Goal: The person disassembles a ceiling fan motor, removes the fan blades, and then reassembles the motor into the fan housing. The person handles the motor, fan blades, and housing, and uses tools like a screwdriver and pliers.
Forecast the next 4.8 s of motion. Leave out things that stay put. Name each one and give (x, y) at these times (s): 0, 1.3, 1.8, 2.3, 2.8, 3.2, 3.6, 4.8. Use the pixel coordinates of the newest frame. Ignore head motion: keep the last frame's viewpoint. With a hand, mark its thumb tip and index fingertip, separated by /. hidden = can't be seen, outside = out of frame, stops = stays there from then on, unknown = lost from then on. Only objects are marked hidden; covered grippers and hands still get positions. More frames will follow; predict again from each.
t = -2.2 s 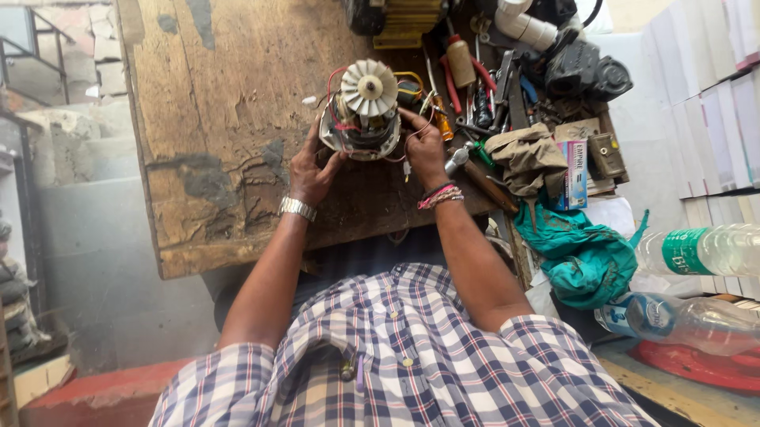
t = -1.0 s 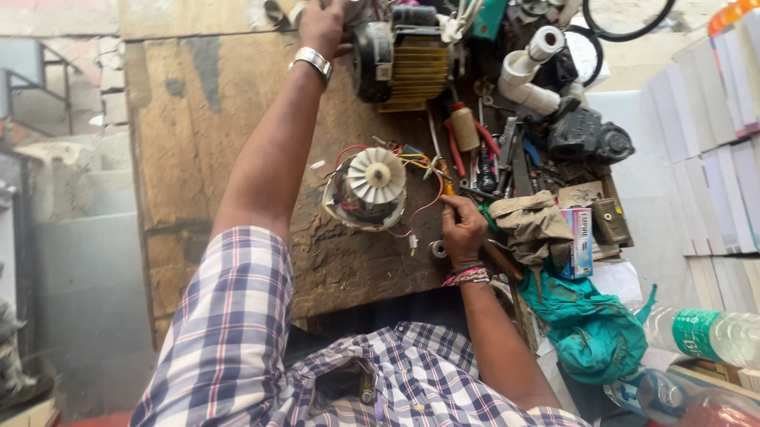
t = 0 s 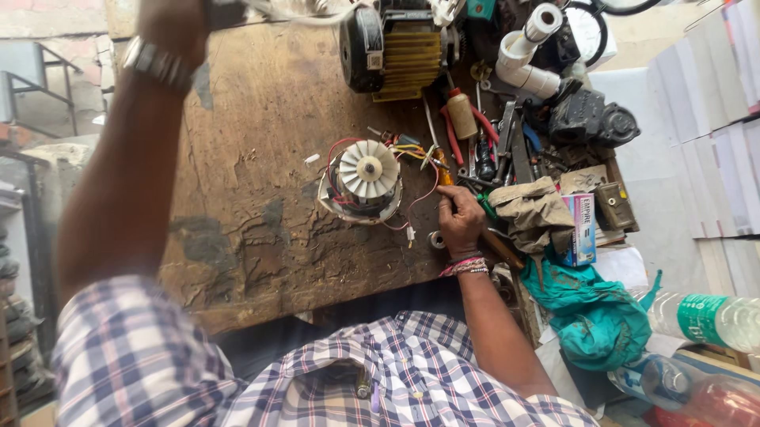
blue plastic base cover: hidden (186, 84) (196, 71) (122, 59) (445, 47) (560, 139) (528, 148) (528, 207)
white plastic motor housing: hidden (261, 128) (249, 119) (249, 119) (249, 119) (249, 119) (239, 114) (228, 115)
white power cord: (309, 17) (357, 69) (321, 95) (321, 95) (321, 95) (321, 95) (321, 95) (405, 23)
left hand: outside (236, 47)/(232, 39) (218, 26)/(221, 17) (242, 76)/(172, 32) (256, 187)/(201, 175) (264, 178)/(215, 173) (289, 136)/(238, 125) (237, 138)/(223, 122)
right hand: (446, 195)/(441, 188) (329, 114)/(330, 97) outside/(302, 24) (252, 5)/outside (540, 82)/(527, 64) (574, 218)/(576, 202) (533, 206)/(548, 190) outside

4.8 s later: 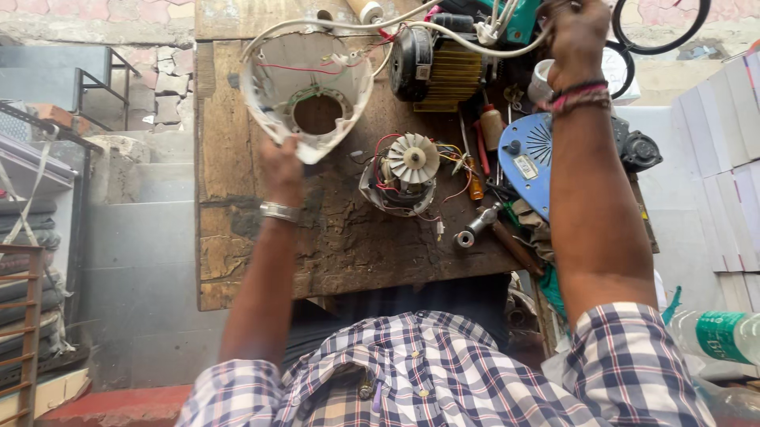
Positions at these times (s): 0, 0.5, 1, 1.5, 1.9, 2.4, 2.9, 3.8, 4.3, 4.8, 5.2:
white plastic motor housing: (308, 95) (323, 56) (315, 14) (313, 37) (310, 39) (246, 52) (262, 124) (294, 111) (303, 116) (311, 89) (299, 100)
white power cord: (457, 38) (241, 23) (387, 15) (354, 29) (353, 35) (361, 72) (375, 107) (387, 141) (413, 126) (454, 102) (446, 99)
left hand: (293, 130)/(281, 115) (293, 79)/(274, 63) (273, 21)/(247, 5) (265, 64)/(256, 52) (267, 67)/(255, 49) (197, 78)/(175, 48) (212, 169)/(202, 143) (247, 167)/(227, 141) (253, 158)/(237, 131) (235, 87)/(233, 62) (227, 72)/(234, 47)
right hand: outside (426, 14)/(433, 14) (439, 4)/(449, 1) unknown

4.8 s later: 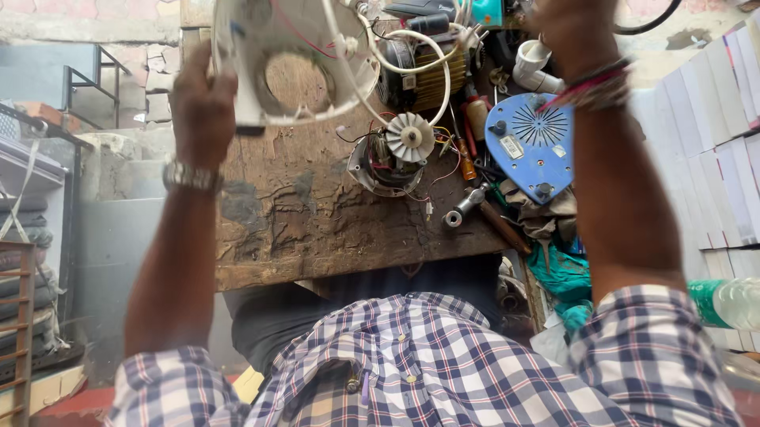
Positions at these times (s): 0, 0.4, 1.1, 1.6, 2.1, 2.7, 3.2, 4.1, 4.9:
white plastic motor housing: (294, 62) (274, 58) (232, 20) (269, 16) (299, 13) (336, 60) (409, 149) (475, 136) (580, 126)
white power cord: (433, 77) (426, 73) (536, 78) (599, 80) (669, 190) (539, 170) (634, 170) hidden (563, 197)
left hand: (224, 70)/(222, 46) (216, 54)/(223, 30) (163, 20)/outside (141, 6)/outside (194, 15)/(197, 6) (203, 25)/(203, 13) (316, 110)/(323, 56) (287, 82)/(305, 79) (332, 94)/(322, 84)
right hand: (493, 13)/(505, 12) (350, 96)/(353, 101) unknown

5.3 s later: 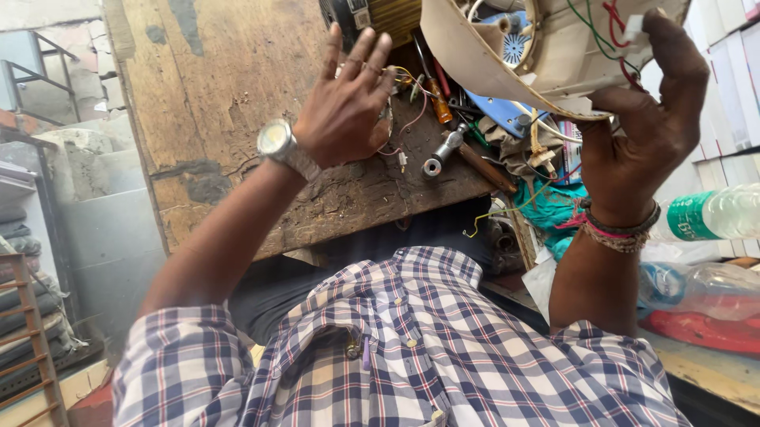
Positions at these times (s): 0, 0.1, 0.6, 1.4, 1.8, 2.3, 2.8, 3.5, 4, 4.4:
small electric motor with white fan: (378, 104) (378, 104) (355, 116) (357, 94) stops
white plastic motor housing: (546, 47) (542, 46) (394, 46) (347, 54) (320, 65) (324, 56) (321, 49) (341, 72) (337, 69) (361, 83)
white power cord: (552, 130) (554, 132) (615, 89) (603, 71) stops
left hand: (380, 115)/(386, 64) (382, 112)/(387, 49) (290, 57)/(273, 22) (289, 144)/(221, 55) (275, 149)/(233, 125) (277, 132)/(231, 113) (271, 128)/(223, 106) (271, 160)/(224, 124) (282, 153)/(235, 123) (302, 174)/(267, 137)
right hand: (577, 90)/(591, 92) (571, 91)/(587, 92) (498, 95)/(483, 103) (437, 108)/(435, 114) (428, 136)/(429, 120) (409, 125)/(407, 115) (457, 59)/(451, 52) (395, 73)/(386, 70) (399, 80)/(391, 81) (478, 275)/(481, 276)

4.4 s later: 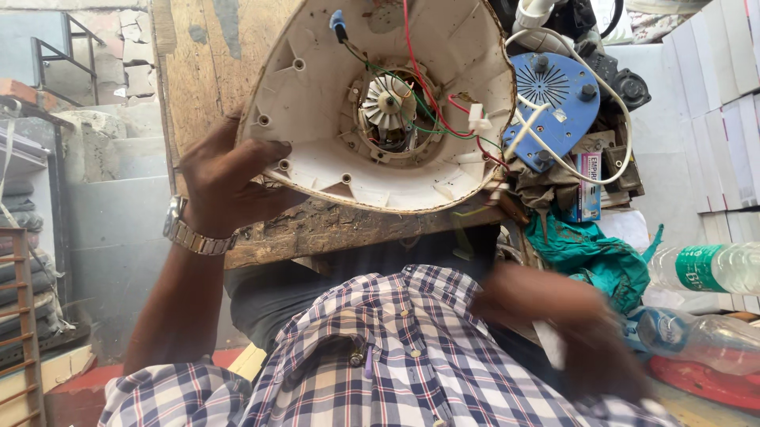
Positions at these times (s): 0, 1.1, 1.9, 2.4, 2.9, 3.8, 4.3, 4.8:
white plastic motor housing: (382, 101) (373, 100) (362, 101) (375, 85) (381, 79) (403, 40) (390, 47) (389, 57)
left hand: (312, 185)/(281, 144) (323, 167)/(295, 146) (318, 165)/(287, 143) (322, 151)/(293, 130) (328, 146)/(294, 124) (356, 103)/(314, 79) (344, 106)/(301, 80) (337, 118)/(300, 96)
right hand: (478, 304)/(480, 305) (399, 109)/(412, 113) (403, 129)/(389, 130) (418, 78)/(414, 68) (511, 2)/(513, 1) (450, 77)/(452, 65) (426, 56)/(425, 42) unknown

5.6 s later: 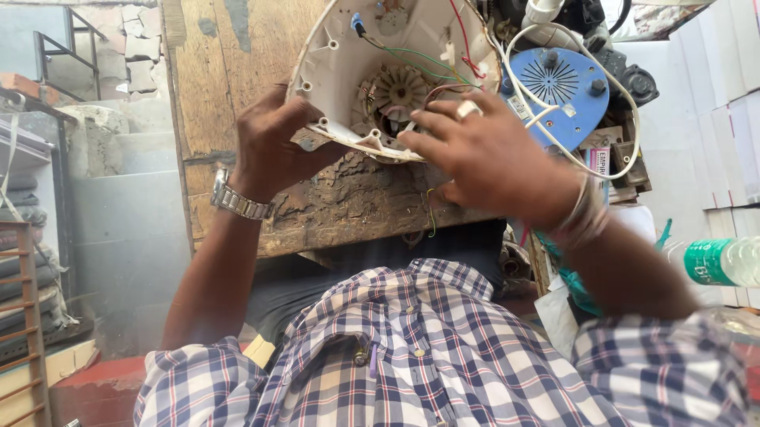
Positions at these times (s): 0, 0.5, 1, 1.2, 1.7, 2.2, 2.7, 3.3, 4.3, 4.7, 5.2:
small electric motor with white fan: (395, 100) (395, 100) (389, 94) (391, 90) (394, 93) (391, 86) (394, 86) (393, 89) (410, 88) stops
white plastic motor housing: (392, 74) (411, 84) (413, 65) (411, 59) (396, 65) (387, 71) (384, 78) (389, 72) (376, 78) (398, 60) (397, 50)
left hand: (351, 138)/(320, 120) (324, 120)/(303, 90) (346, 109)/(346, 111) (351, 115)/(353, 116) (332, 96)/(336, 82) (354, 80)/(332, 35) (302, 82)/(305, 66) (333, 77)/(336, 64) (279, 67)/(288, 63) (355, 75)/(344, 103) (381, 79)/(379, 73)
right hand: (425, 185)/(402, 134) (447, 173)/(440, 164) (434, 163)/(433, 157) (431, 163)/(431, 155) (430, 171)/(420, 164) (420, 176)/(408, 168) (414, 180)/(400, 170) (416, 173)/(406, 166) (417, 168)/(400, 160) (419, 162)/(403, 150) (429, 158)/(411, 146)

